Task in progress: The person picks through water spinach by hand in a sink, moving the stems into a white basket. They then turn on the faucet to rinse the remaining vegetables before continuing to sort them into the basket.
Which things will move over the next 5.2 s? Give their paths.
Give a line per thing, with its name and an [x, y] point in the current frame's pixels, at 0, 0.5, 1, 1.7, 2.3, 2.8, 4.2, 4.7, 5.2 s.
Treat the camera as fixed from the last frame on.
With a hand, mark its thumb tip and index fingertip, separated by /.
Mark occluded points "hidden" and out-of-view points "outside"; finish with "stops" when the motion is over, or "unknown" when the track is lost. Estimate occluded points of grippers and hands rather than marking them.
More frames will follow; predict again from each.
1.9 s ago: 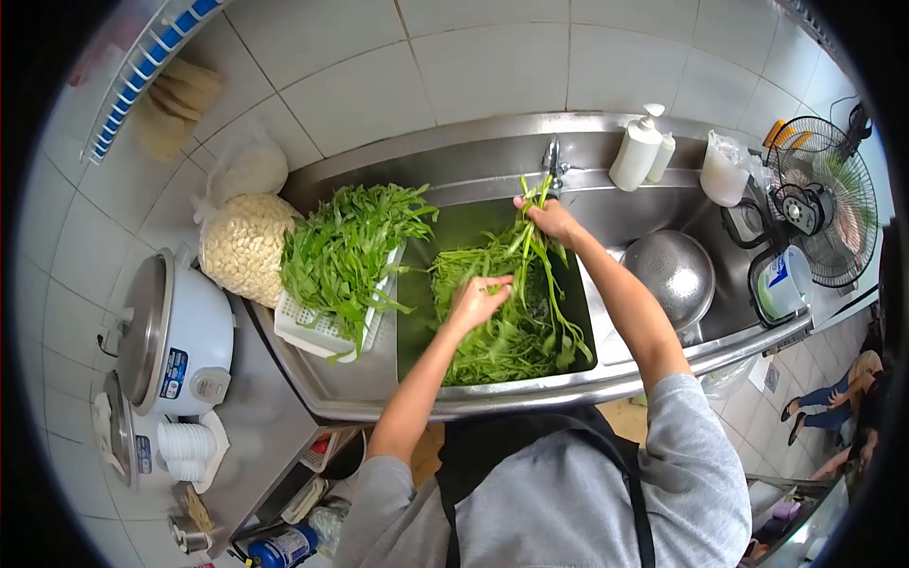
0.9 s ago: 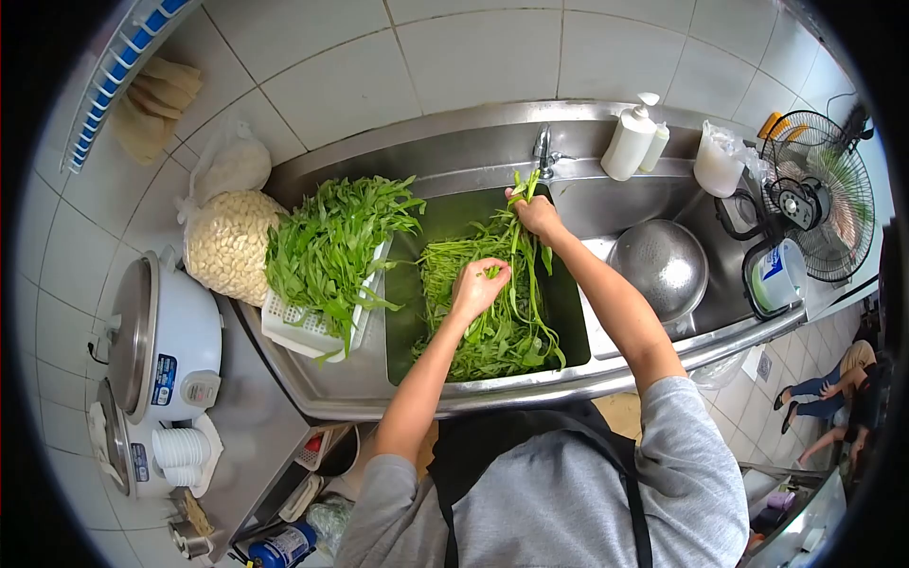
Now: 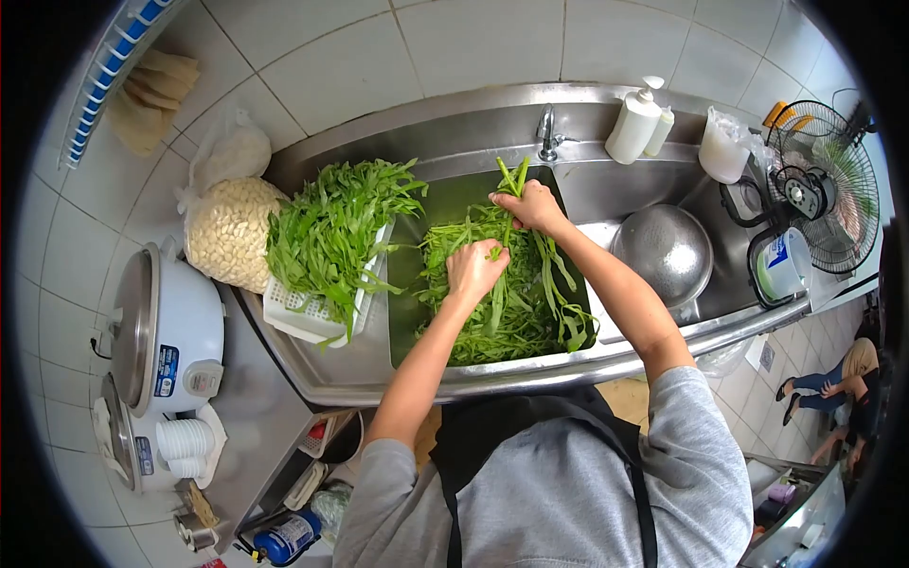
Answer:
small bunch of water spinach stalks: [528, 224] [536, 238] [522, 231] [537, 220] [555, 194] [551, 192] [553, 199] [532, 215] hidden
leafy bunch of water spinach: [483, 301] [460, 312] [480, 308] [469, 299] [464, 319] [475, 320] [445, 313] stops
left hand: [505, 248]/[501, 248] [466, 257]/[457, 250] [503, 257]/[496, 256] [447, 247]/[456, 253] [493, 280]/[484, 283] [503, 271]/[505, 278] [438, 256]/[435, 264] [440, 258]/[435, 261] [454, 261]/[443, 263]
right hand: [492, 196]/[516, 208] [500, 206]/[522, 219] [493, 203]/[514, 217] [513, 183]/[515, 195] [542, 153]/[550, 173] [545, 146]/[551, 166] [551, 156]/[542, 176] [520, 185]/[512, 217] [503, 335]/[502, 305]

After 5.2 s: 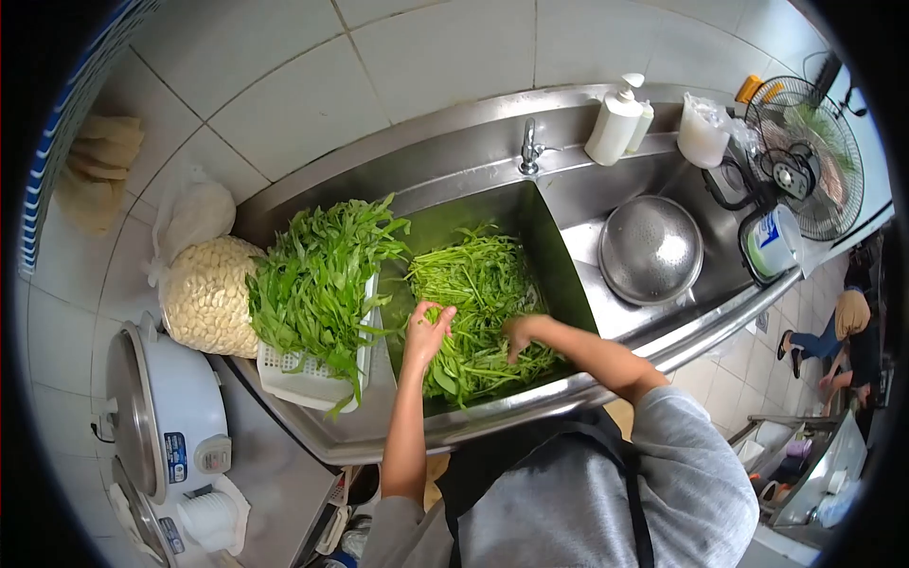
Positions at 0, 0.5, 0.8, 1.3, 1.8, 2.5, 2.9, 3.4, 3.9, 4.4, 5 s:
leafy bunch of water spinach: [449, 355] [511, 268] [519, 283] [484, 252] [471, 254] [495, 252] [507, 247] [506, 250] [515, 240] [520, 255] [497, 247]
left hand: [454, 305]/[442, 307] [515, 232]/[509, 229] [532, 244]/[521, 237] [536, 206]/[528, 204] [480, 223]/[489, 226] [480, 218]/[462, 225] [522, 231]/[516, 218] [528, 198]/[516, 208] [520, 183]/[515, 190] [538, 218]/[525, 215] [493, 209]/[481, 204]
right hand: [511, 364]/[504, 331] [551, 172]/[552, 156] [490, 214]/[485, 216] [539, 200]/[541, 199] [507, 208]/[505, 199] [522, 224]/[519, 216] [524, 210]/[510, 208] [508, 228]/[511, 218] [515, 216]/[514, 205] [547, 159]/[546, 153] [546, 168]/[553, 159]

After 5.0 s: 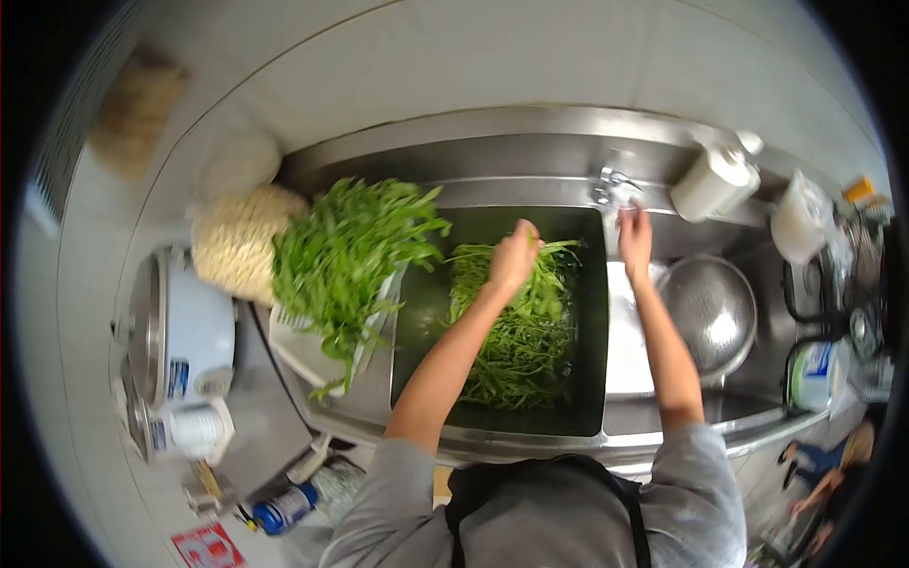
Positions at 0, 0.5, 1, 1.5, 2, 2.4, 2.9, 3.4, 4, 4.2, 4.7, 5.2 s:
leafy bunch of water spinach: [537, 277] [443, 289] [333, 292] [301, 295] stops
left hand: [542, 240]/[531, 230] [417, 275]/[410, 269] [347, 337]/[336, 322] [308, 319]/[309, 315] [326, 353]/[329, 346] [322, 332]/[318, 327] [319, 387]/[311, 377] [394, 428]/[405, 406] [470, 334]/[464, 341] [479, 324]/[483, 319] [495, 331]/[491, 321] [507, 365]/[498, 355]
right hand: [619, 209]/[631, 199] [455, 304]/[429, 259] [288, 314]/[285, 320] [279, 288]/[274, 284] [315, 294]/[312, 291] [301, 300]/[300, 295] [512, 349]/[510, 348] [502, 334]/[503, 330] [495, 361]/[492, 359] [511, 314]/[510, 312] [522, 288]/[525, 286] [490, 284]/[491, 260]

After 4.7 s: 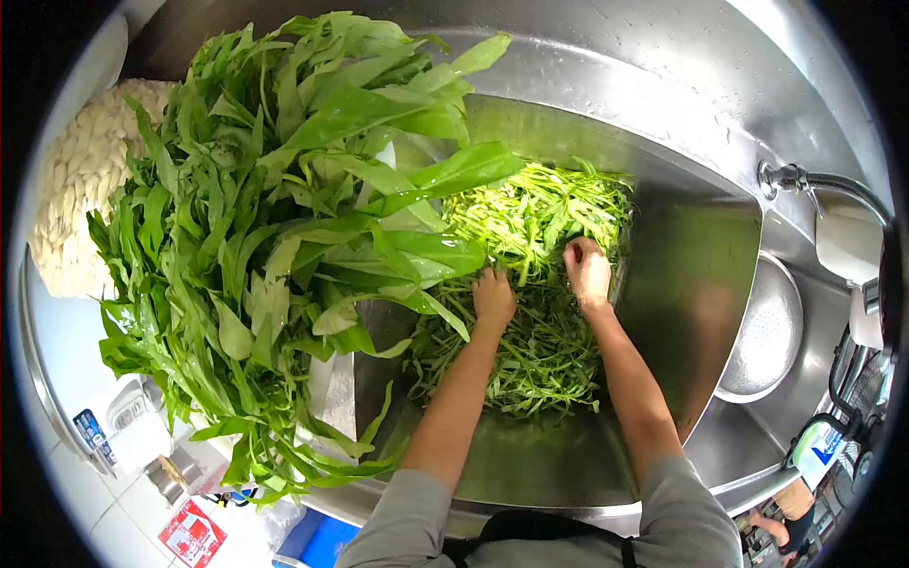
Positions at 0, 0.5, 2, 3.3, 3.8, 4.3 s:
thick bunch of water spinach: [554, 216] [551, 218] [639, 245] [752, 327] [746, 385] [716, 375]
left hand: [506, 289]/[499, 271] [516, 341]/[502, 319] [423, 175]/[435, 153] [763, 438]/[759, 374] [734, 506]/[747, 448] [709, 490]/[701, 460]
right hand: [568, 246]/[573, 244] [515, 228]/[524, 189] [648, 248]/[645, 231] [815, 408]/[813, 318] [779, 494]/[789, 446] [774, 455]/[771, 418]

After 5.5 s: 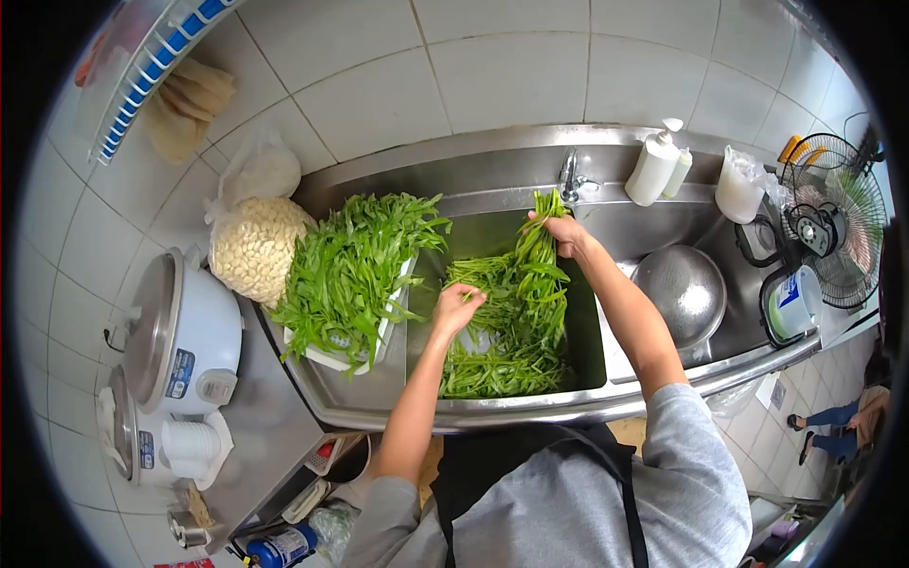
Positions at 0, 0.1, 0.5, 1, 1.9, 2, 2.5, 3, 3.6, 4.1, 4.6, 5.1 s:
thick bunch of water spinach: [541, 256] [537, 251] [529, 207] [532, 211] [531, 253] [533, 255] [525, 257] [530, 261] [528, 268] [538, 250] [539, 248] [523, 266]
left hand: [480, 292]/[471, 292] [494, 288]/[490, 284] [505, 300]/[505, 286] [529, 254]/[524, 245] [500, 257]/[500, 264] [498, 252]/[491, 258] [492, 242]/[489, 250] [453, 252]/[457, 261] [471, 224]/[462, 222] [460, 223]/[455, 221] [452, 225]/[445, 223] [497, 259]/[487, 261]
right hand: [528, 209]/[528, 217] [526, 203]/[525, 211] [526, 160]/[528, 166] [524, 174]/[523, 179] [491, 213]/[508, 225] [490, 212]/[509, 227] [483, 217]/[503, 232] [489, 217]/[511, 239] [495, 241]/[497, 249] [506, 232]/[500, 225] [503, 235]/[508, 230] [492, 243]/[501, 240]

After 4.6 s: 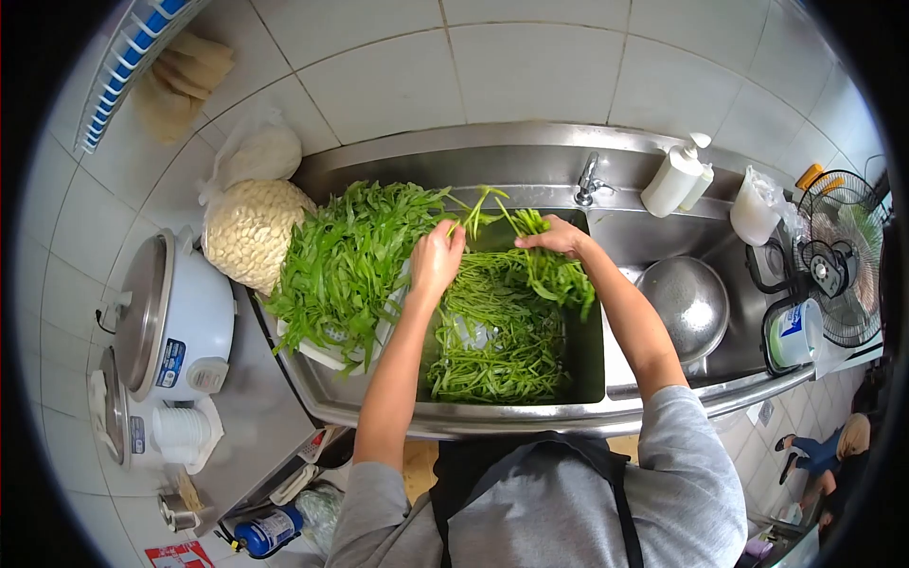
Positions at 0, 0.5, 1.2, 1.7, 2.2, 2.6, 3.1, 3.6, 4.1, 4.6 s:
thick bunch of water spinach: [551, 258] [532, 276] [543, 270] [532, 290] [530, 316] [518, 301] [531, 292] [532, 281] [526, 279] [544, 284]
left hand: [462, 228]/[453, 225] [507, 268]/[496, 268] [500, 280]/[505, 285] [462, 291]/[471, 298] [440, 294]/[442, 299] [505, 315]/[495, 316] [478, 304]/[475, 307] [482, 297]/[477, 293] [438, 281]/[442, 290] [452, 269]/[445, 272]
right hand: [515, 242]/[520, 235] [502, 249]/[512, 246] [509, 237]/[512, 239] [498, 262]/[502, 261] [485, 300]/[490, 288] [482, 261]/[490, 269] [493, 255]/[503, 257] [489, 246]/[505, 254] [494, 230]/[497, 239] [506, 259]/[512, 259]

